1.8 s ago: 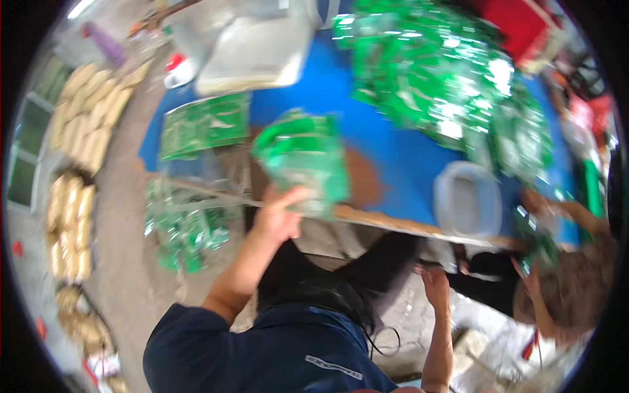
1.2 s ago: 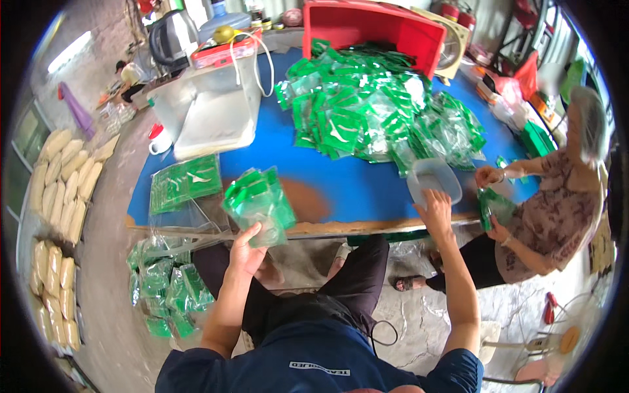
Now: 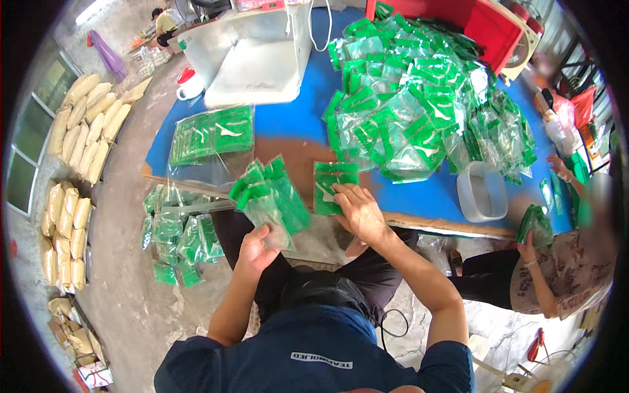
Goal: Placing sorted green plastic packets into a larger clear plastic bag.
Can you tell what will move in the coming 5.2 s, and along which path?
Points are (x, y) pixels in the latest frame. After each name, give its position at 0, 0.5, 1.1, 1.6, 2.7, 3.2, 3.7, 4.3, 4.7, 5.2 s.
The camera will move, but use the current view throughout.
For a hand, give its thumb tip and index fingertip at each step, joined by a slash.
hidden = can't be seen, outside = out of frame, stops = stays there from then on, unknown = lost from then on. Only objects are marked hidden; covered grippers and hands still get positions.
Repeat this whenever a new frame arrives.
stack of green plastic packets: (269, 200) (305, 201) (303, 192) (294, 196) (289, 202) (278, 206) (274, 212) (275, 210) (276, 211) (282, 206)
left hand: (262, 228)/(276, 211) (290, 224)/(302, 211) (310, 208)/(306, 195) (300, 216)/(298, 202) (279, 224)/(286, 209) (267, 231)/(275, 213) (265, 234)/(279, 215) (266, 233)/(277, 212) (257, 240)/(273, 218) (265, 231)/(277, 211)
right hand: (336, 212)/(335, 193) (367, 201)/(388, 173) (361, 169)/(348, 173) (354, 179)/(344, 170) (331, 179)/(329, 167) (329, 183)/(331, 165) (320, 194)/(317, 177) (322, 185)/(336, 148) (328, 198)/(328, 194) (320, 192)/(321, 174)

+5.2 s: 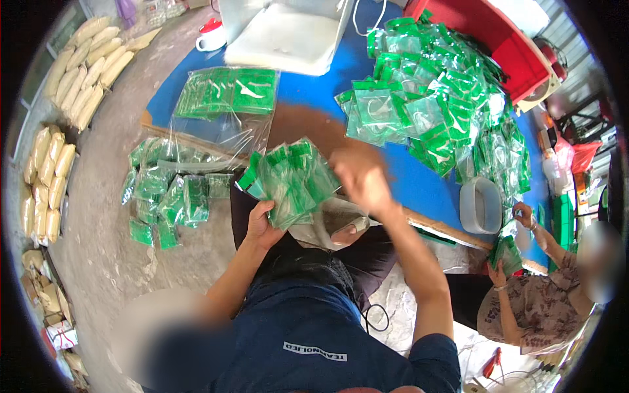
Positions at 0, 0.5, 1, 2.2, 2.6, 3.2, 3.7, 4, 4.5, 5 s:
stack of green plastic packets: (292, 181) (281, 181) (274, 187) (343, 133) (345, 137) (351, 140) (345, 135) (345, 142) (343, 146) (336, 162)
left hand: (270, 204)/(285, 186) (264, 205)/(278, 186) (257, 209)/(272, 187) (336, 165)/(325, 104) (330, 142)/(330, 114) (333, 138)/(326, 121) (332, 164)/(321, 119) (330, 173)/(319, 112) (339, 173)/(331, 132) (314, 153)/(299, 123)
right hand: (337, 174)/(341, 157) (356, 142)/(362, 128) (353, 165)/(362, 143) (330, 167)/(360, 125) (331, 169)/(358, 131) (338, 159)/(355, 135) (363, 160)/(383, 128) (343, 162)/(363, 133) (340, 177)/(352, 111) (328, 180)/(339, 145)

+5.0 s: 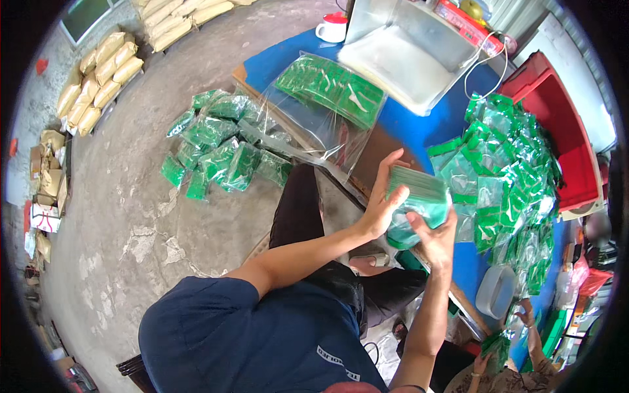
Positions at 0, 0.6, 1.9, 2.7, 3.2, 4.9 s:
stack of green plastic packets: (417, 204) (395, 220) (374, 199) (365, 161) (402, 147) hidden
large clear plastic bag of packets: (324, 104) (323, 110) (345, 122) (369, 137) (388, 158) (382, 174)
left hand: (405, 189)/(399, 154) (297, 138)/(322, 122) (369, 144)/(369, 140) (412, 139)/(410, 135) (429, 199)/(430, 189) (378, 145)/(389, 122)
right hand: (403, 216)/(422, 190) (419, 217)/(408, 201) (386, 182)/(379, 176) (374, 117)/(358, 116) (432, 184)/(419, 152) (432, 167)/(411, 183)

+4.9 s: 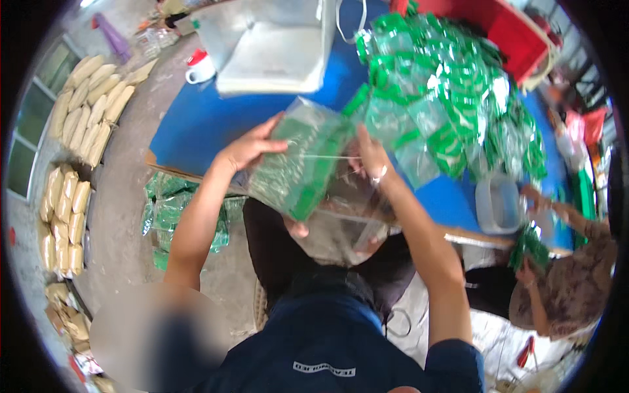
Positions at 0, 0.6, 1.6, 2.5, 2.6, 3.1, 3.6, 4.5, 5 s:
large clear plastic bag of packets: (313, 165) (321, 157) (243, 135) (238, 137) stops
stack of green plastic packets: hidden hidden hidden (304, 200) (306, 203) (343, 212) (335, 213) (330, 208) (324, 210)
left hand: (287, 146)/(291, 114) (300, 142)/(305, 98) (245, 137)/(249, 110) (309, 209)/(310, 202) (311, 213)/(316, 206) (348, 228)/(349, 214) (328, 232)/(336, 217) (331, 224)/(334, 211) (330, 224)/(332, 210)
right hand: (356, 128)/(348, 155) (309, 232)/(298, 225) (365, 165)/(381, 129) (357, 185)/(368, 161) (343, 211)/(346, 185) (376, 217)/(375, 198) (407, 221)/(409, 212) (366, 217)/(369, 187) (361, 214)/(354, 193)

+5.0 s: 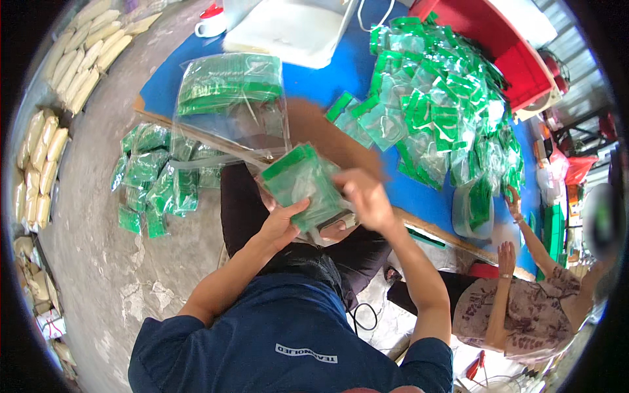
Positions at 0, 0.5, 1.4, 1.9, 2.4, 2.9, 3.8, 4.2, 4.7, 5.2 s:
stack of green plastic packets: (302, 187) (303, 182) (300, 188) (299, 190) (291, 195) (291, 187) (289, 196) (294, 189) (287, 191) (287, 185)
left hand: (306, 202)/(309, 189) (302, 200)/(301, 183) (295, 208)/(302, 192) (291, 212)/(300, 195) (284, 216)/(294, 197) (292, 207)/(297, 187) (285, 209)/(295, 193) (289, 205)/(298, 191) (274, 210)/(288, 197) (271, 208)/(285, 193)
right hand: (340, 195)/(336, 173) (342, 180)/(340, 163) (331, 197)/(336, 187) (355, 137)/(372, 142) (377, 212)/(390, 189) (355, 176)/(363, 156) (347, 205)/(362, 176) (354, 171)/(367, 151) (345, 194)/(359, 168) (351, 165)/(375, 148)

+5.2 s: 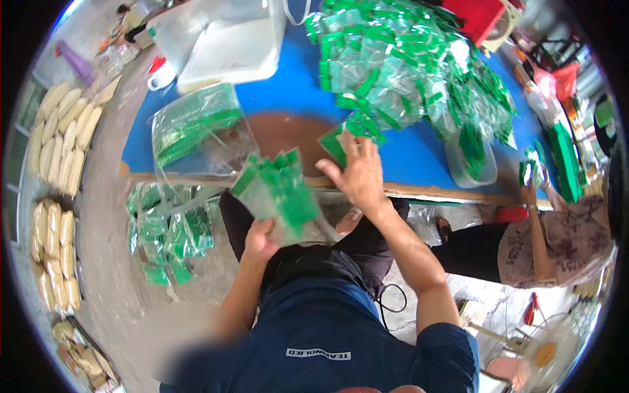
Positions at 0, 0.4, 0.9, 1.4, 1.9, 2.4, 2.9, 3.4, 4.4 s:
left hand: (268, 223)/(279, 204) (258, 213)/(281, 195) (264, 229)/(277, 202) (283, 222)/(290, 201) (280, 227)/(290, 207) (273, 217)/(282, 201) (263, 225)/(274, 204) (266, 220)/(279, 198) (270, 219)/(281, 201)
right hand: (327, 157)/(346, 132) (305, 192)/(305, 186) (330, 110)/(359, 95) (357, 183)/(357, 163) (340, 170)/(352, 141) (340, 155)/(345, 130) (305, 141)/(314, 112) (342, 142)/(354, 117) (357, 136)/(374, 110)

